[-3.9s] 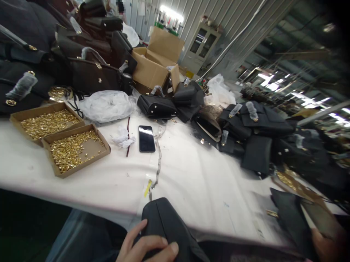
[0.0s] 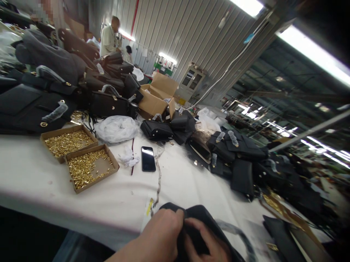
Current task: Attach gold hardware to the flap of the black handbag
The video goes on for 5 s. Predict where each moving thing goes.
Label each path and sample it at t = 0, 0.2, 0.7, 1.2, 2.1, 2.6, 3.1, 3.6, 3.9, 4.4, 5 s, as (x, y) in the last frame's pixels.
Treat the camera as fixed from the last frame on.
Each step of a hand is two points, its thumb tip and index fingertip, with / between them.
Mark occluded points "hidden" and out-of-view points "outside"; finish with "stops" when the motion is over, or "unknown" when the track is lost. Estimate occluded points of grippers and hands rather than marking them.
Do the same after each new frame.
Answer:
black handbag with gold clasp: (200, 237) (203, 238) (210, 238) (208, 238) (202, 232) (201, 232) (200, 230) (198, 228) (198, 227) (197, 225) (198, 223)
left hand: (171, 235)/(179, 227) (174, 226)/(181, 222) (178, 205)/(180, 209) (176, 201)/(178, 204) (176, 199)/(176, 203) (175, 202)/(175, 202) (175, 200)/(175, 202) (175, 203)/(175, 205) (175, 203)/(176, 206) (176, 203)/(175, 205) (175, 200)/(171, 203)
right hand: (189, 233)/(186, 222) (191, 228)/(186, 217) (189, 208)/(186, 201) (187, 207)/(183, 199) (184, 201)/(182, 196) (181, 202)/(179, 195) (181, 201)/(181, 198) (181, 203)/(180, 199) (180, 203)/(176, 196) (180, 203)/(176, 195) (180, 199)/(178, 195)

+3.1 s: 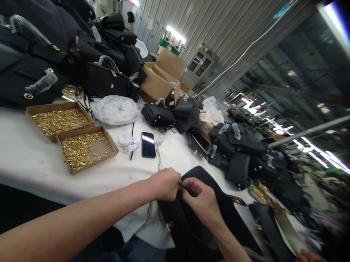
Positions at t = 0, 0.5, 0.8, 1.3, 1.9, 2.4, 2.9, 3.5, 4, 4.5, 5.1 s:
black handbag with gold clasp: (200, 217) (198, 215) (198, 214) (197, 212) (198, 210) (194, 205) (195, 207) (192, 206) stops
left hand: (176, 187)/(175, 189) (176, 190)/(175, 191) (175, 190)/(175, 192) (176, 190)/(175, 192) (175, 188)/(171, 190) (173, 185)/(166, 189) (173, 189)/(167, 192) (171, 188)/(166, 192) (171, 188)/(167, 192) stops
right hand: (182, 189)/(182, 186) (181, 190)/(180, 186) (181, 191)/(177, 183) (181, 190)/(177, 183) (181, 187)/(178, 182) (179, 189)/(175, 183) (180, 191)/(174, 185) (177, 188)/(172, 183) stops

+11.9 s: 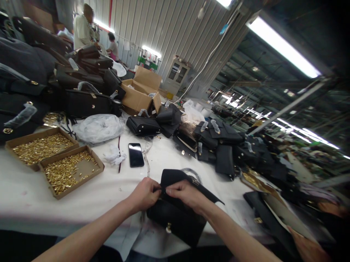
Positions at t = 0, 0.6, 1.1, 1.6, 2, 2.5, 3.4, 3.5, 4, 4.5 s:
black handbag with gold clasp: (180, 207) (179, 208) (179, 209) (179, 209) (179, 209) (180, 211) (184, 216) (183, 219) (185, 227) (181, 216)
left hand: (159, 192)/(156, 198) (159, 193)/(155, 198) (159, 196)/(155, 199) (158, 195)/(155, 197) (160, 196)/(155, 199) (159, 198)/(154, 202) (163, 206)/(160, 215) (161, 207)/(159, 216) (161, 206)/(162, 213) (159, 205)/(161, 209)
right hand: (167, 192)/(166, 198) (165, 192)/(164, 193) (165, 193)/(163, 192) (166, 195)/(163, 192) (168, 196)/(164, 197) (167, 196)/(166, 201) (167, 209)/(166, 205) (167, 211)/(166, 207) (166, 206)/(164, 211) (165, 203)/(166, 204)

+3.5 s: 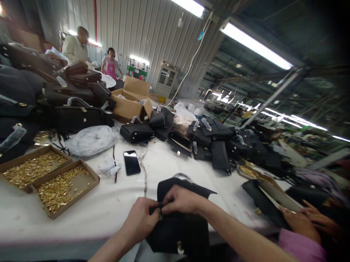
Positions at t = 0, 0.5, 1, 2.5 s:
black handbag with gold clasp: (180, 220) (183, 227) (178, 217) hidden
left hand: (158, 212)/(156, 221) (158, 211)/(159, 217) (156, 210)/(158, 214) unknown
right hand: (164, 214)/(163, 211) (162, 210)/(162, 215) (162, 206)/(163, 208) unknown

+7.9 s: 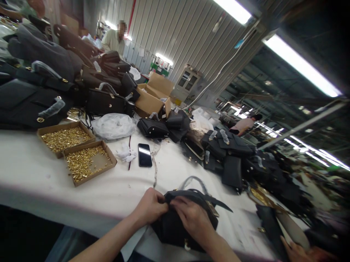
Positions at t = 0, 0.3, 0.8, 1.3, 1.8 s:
right hand: (177, 206)/(169, 204) (177, 205)/(170, 205) (175, 207)/(170, 211) stops

